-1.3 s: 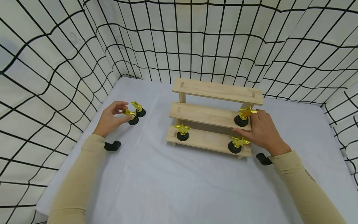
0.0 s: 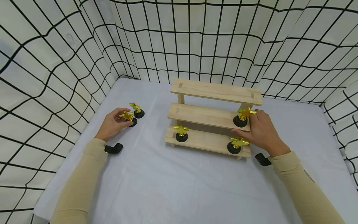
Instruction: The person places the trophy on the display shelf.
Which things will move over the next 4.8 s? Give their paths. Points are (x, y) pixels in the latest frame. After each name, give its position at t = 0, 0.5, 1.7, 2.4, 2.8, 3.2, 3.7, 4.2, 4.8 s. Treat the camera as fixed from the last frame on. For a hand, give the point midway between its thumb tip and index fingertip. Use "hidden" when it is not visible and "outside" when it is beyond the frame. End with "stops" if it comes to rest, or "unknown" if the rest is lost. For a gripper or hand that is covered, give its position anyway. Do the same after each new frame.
gold star trophy with black base: (130, 119) (130, 119) (127, 117) (124, 115) (122, 114) (122, 112) (125, 110) (130, 106) (138, 103)
left hand: (126, 117) (126, 119) (123, 117) (120, 116) (119, 114) (119, 113) (121, 110) (126, 107) (134, 104)

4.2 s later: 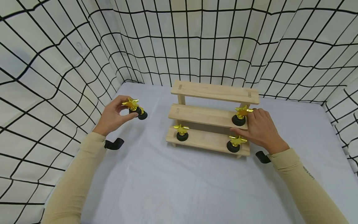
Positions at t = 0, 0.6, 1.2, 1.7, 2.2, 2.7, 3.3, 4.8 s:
gold star trophy with black base: (133, 107) (140, 104) (148, 102) (157, 103) (166, 104) (174, 106) (181, 107) (183, 108)
left hand: (130, 108) (136, 105) (144, 104) (153, 104) (162, 105) (170, 107) (177, 108) (165, 103)

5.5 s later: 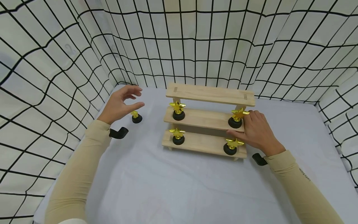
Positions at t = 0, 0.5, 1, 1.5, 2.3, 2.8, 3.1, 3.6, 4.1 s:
left hand: (137, 98) (130, 99) (129, 103) (130, 107) (131, 112) (132, 115) stops

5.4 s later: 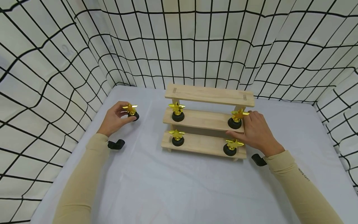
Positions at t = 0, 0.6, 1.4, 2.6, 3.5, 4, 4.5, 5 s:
gold star trophy with black base: (132, 112) (131, 109) (134, 99) (152, 87) (168, 80) (179, 80) (187, 79) (194, 78)
left hand: (128, 112) (127, 110) (130, 100) (146, 87) (163, 81) (173, 81) (182, 79) (188, 79)

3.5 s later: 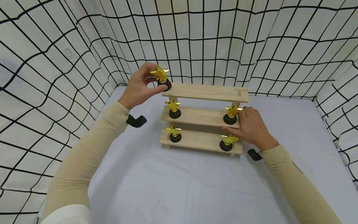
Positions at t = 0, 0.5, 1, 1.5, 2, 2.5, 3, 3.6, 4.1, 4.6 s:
gold star trophy with black base: (162, 78) (172, 78) (180, 77) (187, 76) (193, 76) (201, 78) (204, 79) (207, 82) stops
left hand: (157, 80) (167, 79) (175, 77) (182, 77) (189, 76) (196, 77) (199, 79) (203, 81) stops

